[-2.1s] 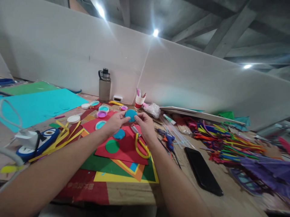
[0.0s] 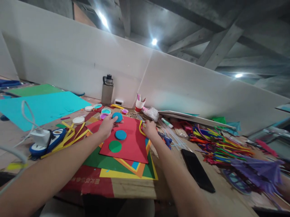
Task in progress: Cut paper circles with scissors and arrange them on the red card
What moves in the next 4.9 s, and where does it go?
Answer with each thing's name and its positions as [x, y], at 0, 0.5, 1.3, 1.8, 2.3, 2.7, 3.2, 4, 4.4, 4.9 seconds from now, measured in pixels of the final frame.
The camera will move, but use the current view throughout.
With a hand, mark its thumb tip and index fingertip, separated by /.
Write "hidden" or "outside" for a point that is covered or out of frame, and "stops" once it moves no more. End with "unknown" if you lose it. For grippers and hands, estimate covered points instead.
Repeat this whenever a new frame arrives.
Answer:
small blue paper circle: hidden hidden hidden hidden [126, 124] [125, 125] [123, 123] [94, 118] [94, 119] [100, 114]
blue paper circle: [117, 118] [122, 125] [121, 125] [124, 122] [132, 125] [130, 126] [130, 125] [133, 130] [133, 132] [133, 138]
left hand: [120, 116]/[120, 116] [125, 125]/[124, 126] [123, 125]/[121, 124] [126, 121]/[126, 121] [125, 122]/[126, 122] [125, 123]/[127, 124] [123, 120]/[124, 121] [93, 117]/[95, 114] [92, 120]/[94, 118] [97, 113]/[97, 112]
right hand: [144, 127]/[145, 124] [131, 133]/[132, 127] [128, 145]/[127, 133] [136, 134]/[133, 127] [125, 129]/[127, 117] [125, 131]/[126, 118] [126, 130]/[129, 119] [132, 131]/[130, 125] [132, 131]/[130, 127] [132, 134]/[131, 135]

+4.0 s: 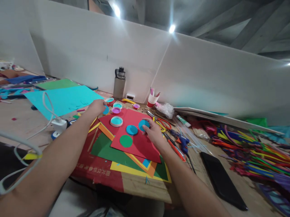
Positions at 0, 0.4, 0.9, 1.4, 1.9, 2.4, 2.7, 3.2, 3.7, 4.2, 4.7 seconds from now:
small blue paper circle: [106, 110] [105, 112] [111, 107] [117, 109] [117, 112] [118, 112] [118, 114] [118, 115] [117, 106] stops
blue paper circle: [144, 125] [144, 127] [144, 133] [143, 134] [143, 135] [143, 134] [144, 130] stops
left hand: [105, 110]/[106, 107] [104, 112]/[105, 111] [108, 106]/[108, 105] [115, 107]/[115, 107] [115, 111]/[114, 111] [115, 112]/[115, 111] [116, 111]/[116, 110] [115, 112]/[116, 112] [115, 103]/[114, 102] unknown
right hand: [143, 126]/[142, 119] [143, 126]/[141, 122] [143, 129]/[142, 129] [142, 129]/[141, 131] [142, 130]/[140, 131] [142, 130]/[141, 129] [144, 130]/[143, 125] stops

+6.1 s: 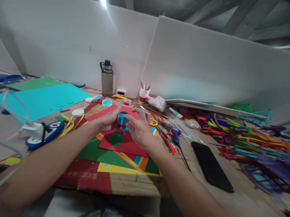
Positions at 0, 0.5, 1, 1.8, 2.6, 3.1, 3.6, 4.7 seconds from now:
small blue paper circle: [123, 119] [124, 123] [126, 121] [132, 120] [125, 115] [126, 116] [126, 114] [101, 106]
purple plastic lid: [123, 119] [124, 123] [126, 121] [132, 120] [125, 115] [126, 116] [126, 114] [101, 107]
left hand: [123, 104]/[126, 121] [126, 107]/[129, 125] [127, 107]/[131, 121] [134, 124]/[137, 121] [128, 116]/[128, 116] [125, 111]/[127, 113] [123, 111]/[127, 111] [103, 107]/[102, 104]
right hand: [128, 122]/[123, 117] [128, 125]/[122, 118] [132, 120]/[133, 111] [134, 116]/[135, 113] [134, 119]/[135, 115] [130, 121]/[129, 116] [128, 124]/[128, 115] [131, 134]/[133, 122]

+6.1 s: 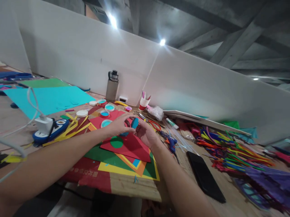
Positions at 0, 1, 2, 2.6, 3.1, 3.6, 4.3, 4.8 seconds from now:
blue paper circle: [135, 124] [135, 124] [105, 143] [96, 150] stops
green paper circle: [116, 142] [116, 142] hidden [116, 144] [112, 137] [108, 131] [93, 138] [93, 138]
left hand: [136, 131]/[137, 118] [134, 118]/[132, 126] [120, 108]/[120, 112] [118, 107]/[117, 110] [132, 124]/[132, 126] [140, 165]/[137, 165] [121, 113]/[118, 113] [114, 124]/[108, 120]
right hand: [138, 119]/[135, 120] [130, 129]/[132, 116] [99, 157]/[104, 137] [118, 150]/[113, 139] unknown

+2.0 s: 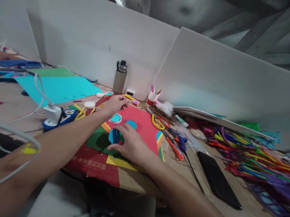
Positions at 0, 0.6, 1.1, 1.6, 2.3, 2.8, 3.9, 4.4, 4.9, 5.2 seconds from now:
blue paper circle: [114, 136] [105, 144] stops
blue paper circle: [131, 124] [131, 124] hidden hidden [130, 124] [131, 126] [139, 125] [138, 125] [142, 119] [139, 119]
green paper circle: hidden [123, 137] [119, 130] [114, 124] [100, 130] stops
left hand: [129, 100]/[128, 104] [126, 98]/[125, 102] [143, 118]/[143, 120] [150, 162]/[147, 161] [130, 105]/[126, 106] [121, 117]/[115, 112] [125, 111]/[123, 111] [126, 111]/[123, 112] [130, 109]/[127, 114] [137, 114]/[133, 119]
right hand: [107, 149]/[111, 129] [125, 143]/[120, 132] unknown

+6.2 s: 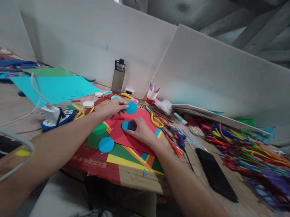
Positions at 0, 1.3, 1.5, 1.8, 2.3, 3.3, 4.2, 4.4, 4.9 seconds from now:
blue paper circle: [131, 108] [134, 113] [134, 113] [132, 118] [121, 93] hidden [121, 109] stops
blue plastic lid: [128, 126] [138, 114] [136, 113] [138, 112] [139, 112] [129, 119] [122, 127] [119, 135] [123, 129]
left hand: [129, 106]/[127, 109] [135, 109]/[136, 111] [136, 110]/[136, 113] [137, 111]/[136, 116] [121, 90]/[123, 92] [111, 109]/[104, 106] [129, 112]/[125, 114] stops
right hand: [126, 130]/[130, 123] [133, 119]/[137, 107] [133, 119]/[136, 108] [136, 117]/[139, 109] [137, 115]/[140, 109] [128, 124]/[129, 115] [124, 133]/[122, 118] [123, 143]/[118, 125] [125, 136]/[122, 124]

